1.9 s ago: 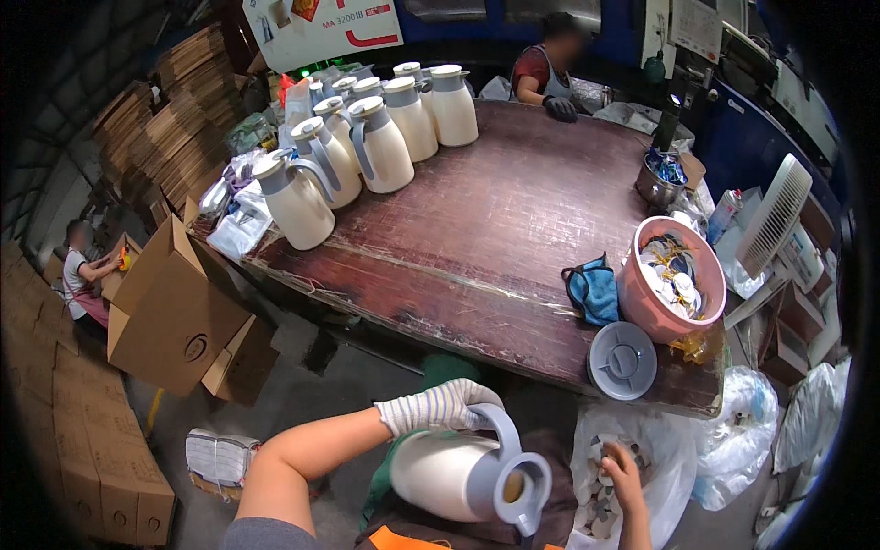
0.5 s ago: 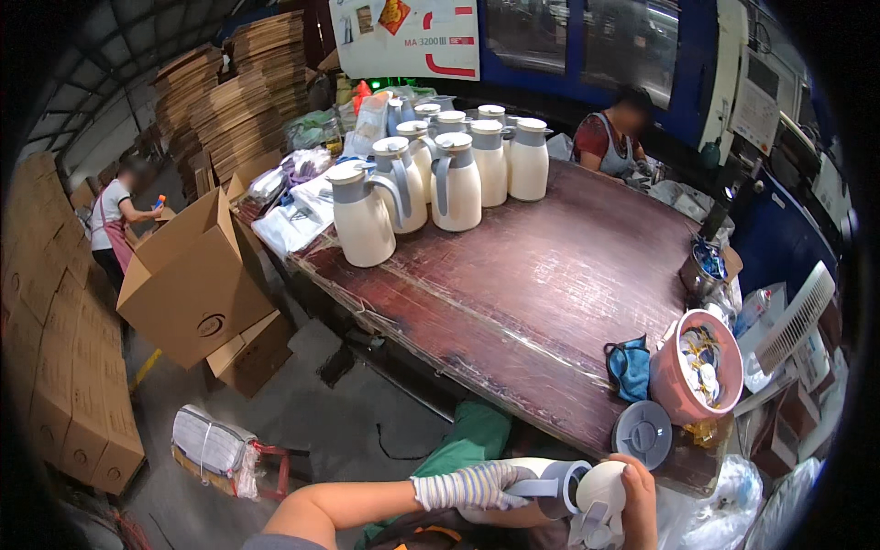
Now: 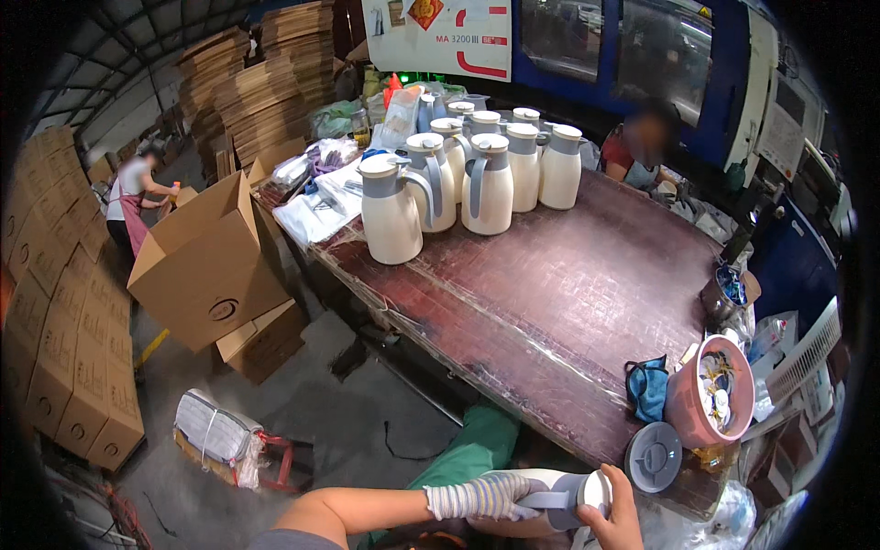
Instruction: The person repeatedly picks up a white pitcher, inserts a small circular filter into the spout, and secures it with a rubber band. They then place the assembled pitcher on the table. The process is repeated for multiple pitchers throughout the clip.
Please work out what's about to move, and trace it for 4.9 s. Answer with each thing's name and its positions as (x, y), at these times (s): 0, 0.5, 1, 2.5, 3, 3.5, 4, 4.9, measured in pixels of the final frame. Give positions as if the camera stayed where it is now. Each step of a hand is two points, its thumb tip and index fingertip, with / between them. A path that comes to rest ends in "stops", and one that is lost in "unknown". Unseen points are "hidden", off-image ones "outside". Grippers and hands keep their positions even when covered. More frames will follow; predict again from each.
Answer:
white pitcher with grey handle: (533, 503) (538, 503) (536, 507) (530, 498) (532, 498) (517, 501) (556, 487) (556, 481)
white pitcher lid with grey lever: (595, 494) (602, 498) (590, 506) (581, 506) (584, 508) (578, 502) (593, 438) (588, 436)
left hand: (535, 518)/(548, 498) (551, 533)/(556, 513) (531, 514)/(547, 490) (531, 507)/(544, 486) (541, 504)/(551, 485) (520, 510)/(529, 500) (558, 498)/(549, 509) (562, 496)/(562, 499)
right hand: (583, 508)/(605, 467) (583, 513)/(607, 466) (570, 510)/(595, 475) (563, 513)/(589, 479) (566, 516)/(588, 482) (555, 514)/(576, 479) (688, 445)/(694, 435) (724, 396)/(728, 391)

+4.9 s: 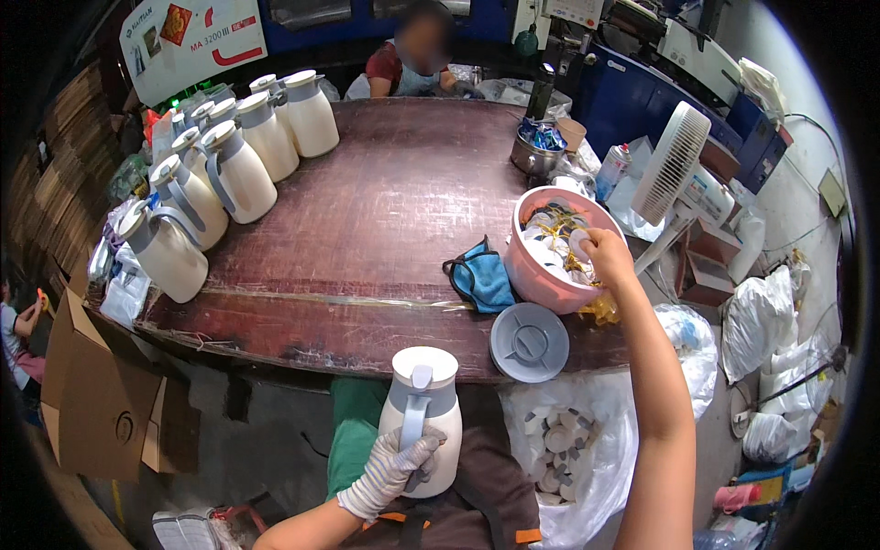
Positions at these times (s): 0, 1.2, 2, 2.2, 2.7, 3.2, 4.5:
white pitcher with grey handle: (421, 426) (420, 429) (419, 432) (417, 433) (400, 450) (380, 448) (270, 377)
white pitcher lid with grey lever: (424, 366) (427, 366) (427, 372) (426, 371) (407, 389) (367, 386) (178, 308)
round tag with yellow band: (582, 245) (471, 413) (432, 407) (427, 419) (461, 436) (429, 462) (174, 389)
left hand: (436, 439)/(443, 439) (396, 414)/(400, 412) (392, 418)/(395, 404) (403, 424)/(398, 399) (369, 429)/(363, 409) (349, 419)/(335, 396) (171, 364)/(181, 348)
right hand: (581, 243)/(584, 236) (476, 399)/(461, 399) (442, 422)/(431, 391) (423, 430)/(416, 397) (471, 429)/(464, 425) (437, 475)/(433, 469) (444, 483)/(441, 480)

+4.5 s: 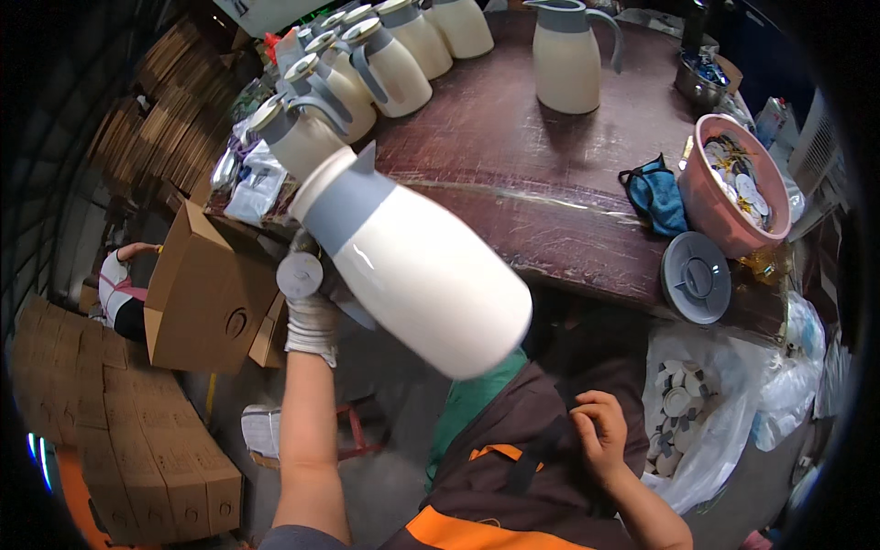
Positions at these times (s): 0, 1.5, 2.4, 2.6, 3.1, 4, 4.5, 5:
white pitcher with grey handle: (419, 268) (407, 101) stops
white pitcher lid with grey lever: (320, 181) (367, 49) stops
white pitcher with grey handle: (567, 58) (523, 79) (594, 356) (608, 358) (589, 360) (555, 383) (581, 353) (536, 414)
white pitcher lid with grey lever: hidden hidden hidden hidden (674, 384) (601, 394) (647, 328) (596, 440)
left hand: (301, 247)/(316, 231) (476, 66)/(466, 70) (573, 339)/(594, 327) (599, 382)/(623, 350) (597, 393)/(590, 366) (561, 364)/(573, 335) (596, 394)/(607, 364) (518, 390)/(539, 370)
right hand: (579, 418)/(577, 414) (583, 378)/(585, 375) (654, 395)/(656, 388) (632, 413)/(643, 402) (681, 392)/(683, 377) (585, 438)/(581, 380) (627, 337)/(644, 306) (583, 482)/(570, 412)

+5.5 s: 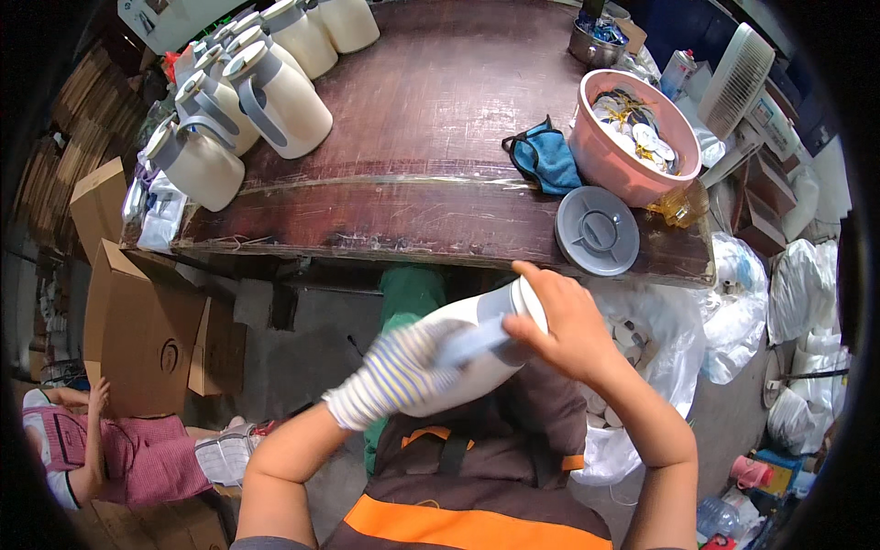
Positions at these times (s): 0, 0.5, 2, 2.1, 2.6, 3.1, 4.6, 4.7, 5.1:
white pitcher with grey handle: (465, 351) (451, 386) (477, 291) (481, 293) (486, 299) (487, 304) (504, 300) (504, 301) (477, 326)
white pitcher lid with grey lever: (531, 308) (445, 430) (487, 244) (488, 241) (509, 244) (504, 246) (553, 257) (553, 257) (506, 252)
round tag with yellow band: hidden hidden (680, 162) (626, 241) (483, 335) (444, 309) (492, 323) (491, 325) (544, 310)
left hand: (471, 368)/(474, 324) (483, 323)/(490, 299) (488, 359)/(498, 357) (471, 336)/(491, 343) (482, 340)/(487, 325) (443, 307)/(443, 298) (496, 353)/(489, 314) (505, 354)/(498, 314) (448, 317)/(442, 305)
right hand: (506, 333)/(518, 276) (447, 503)/(405, 454) (685, 160)/(679, 149) (641, 235)/(636, 232) (500, 334)/(498, 316) (524, 380)/(504, 378) (487, 342)/(492, 304) (487, 338)/(491, 307) (554, 311)/(556, 313)

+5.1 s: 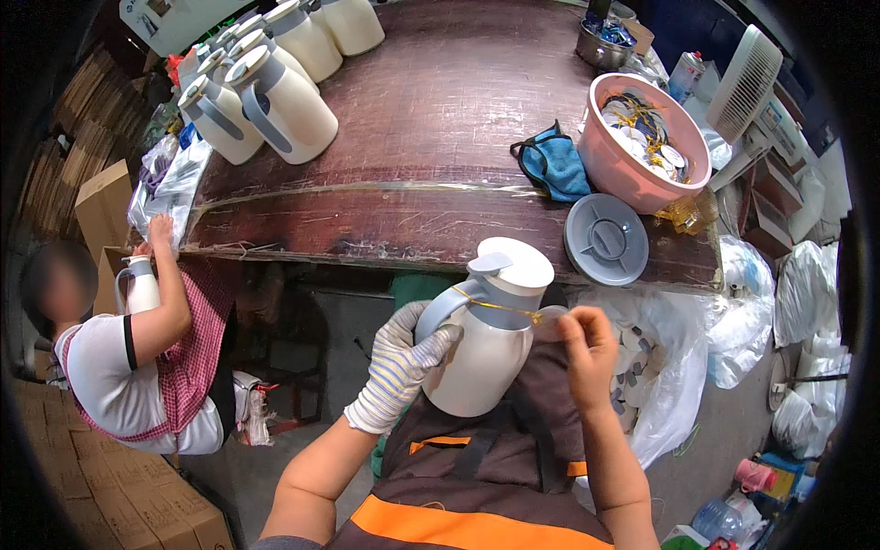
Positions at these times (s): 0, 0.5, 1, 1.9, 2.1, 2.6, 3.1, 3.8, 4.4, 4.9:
white pitcher with grey handle: (484, 337) (449, 355) (429, 369) (414, 357) (402, 350) (272, 182) (276, 158) (253, 155) stops
white pitcher lid with grey lever: (513, 263) (471, 301) (434, 321) (399, 281) (363, 266) (208, 136) (244, 116) (205, 116) stops
round tag with yellow band: (551, 323) (445, 401) (431, 409) (467, 378) (352, 296) (285, 214) (247, 161) (229, 132) stops
white pitcher with grey handle: hidden hidden hidden hidden hidden hidden hidden (426, 3) (426, 3) (432, 114)
left hand: (455, 328)/(449, 315) (432, 362)/(424, 329) (402, 375)/(389, 338) (372, 328)/(358, 306) (334, 319)/(327, 305) (208, 186)/(197, 184) (347, 202)/(326, 189) (348, 168)/(327, 153) (382, 210)/(375, 196) (355, 192)/(359, 187)
right hand: (561, 319)/(563, 321) (471, 400)/(475, 394) (463, 407)/(470, 396) (495, 359)/(500, 356) (492, 361)/(486, 356) (525, 366)/(520, 355) (526, 360)/(525, 354) (537, 341)/(533, 340) (429, 89)/(428, 56) (468, 152)/(474, 118)

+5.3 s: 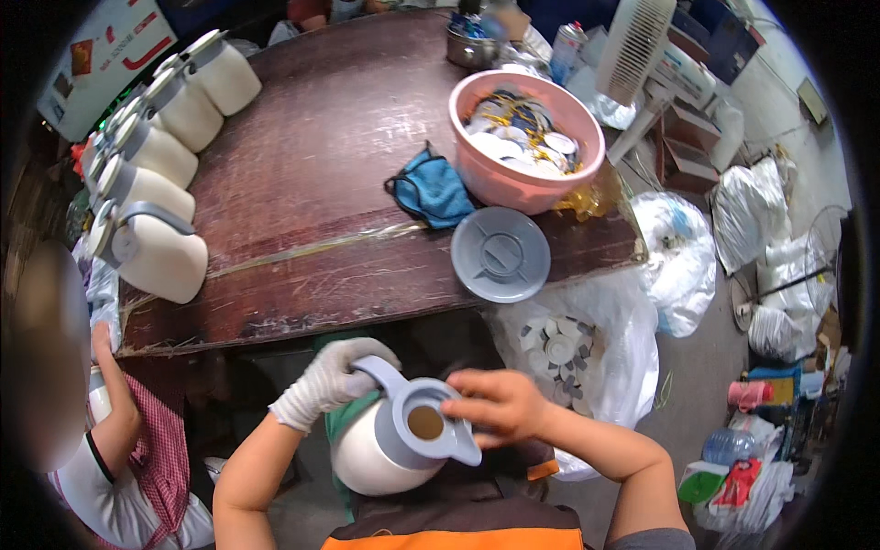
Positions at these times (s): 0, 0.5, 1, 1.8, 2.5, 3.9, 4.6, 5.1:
white pitcher with grey handle: (396, 437) (421, 406) (425, 408) (427, 396) (397, 424) (399, 378) (406, 373) (410, 374)
white pitcher lid with grey lever: hidden hidden hidden (543, 357) (442, 430) (387, 312) (388, 301) (402, 299)
round tag with yellow band: hidden hidden hidden hidden hidden hidden (493, 238) (424, 369)
left hand: (376, 382)/(393, 363) (386, 395)/(392, 370) (395, 394)/(398, 371) (419, 395)/(419, 368) (433, 356)/(430, 328) (414, 393)/(427, 390) (366, 353)/(401, 365) (402, 384)/(403, 365)
right hand: (462, 436)/(451, 408) (571, 341)/(579, 335) (559, 332)/(569, 336) (562, 371)/(544, 329) (446, 474)/(415, 470) (518, 134)/(520, 123) (489, 247)/(484, 243) (417, 378)/(414, 369)

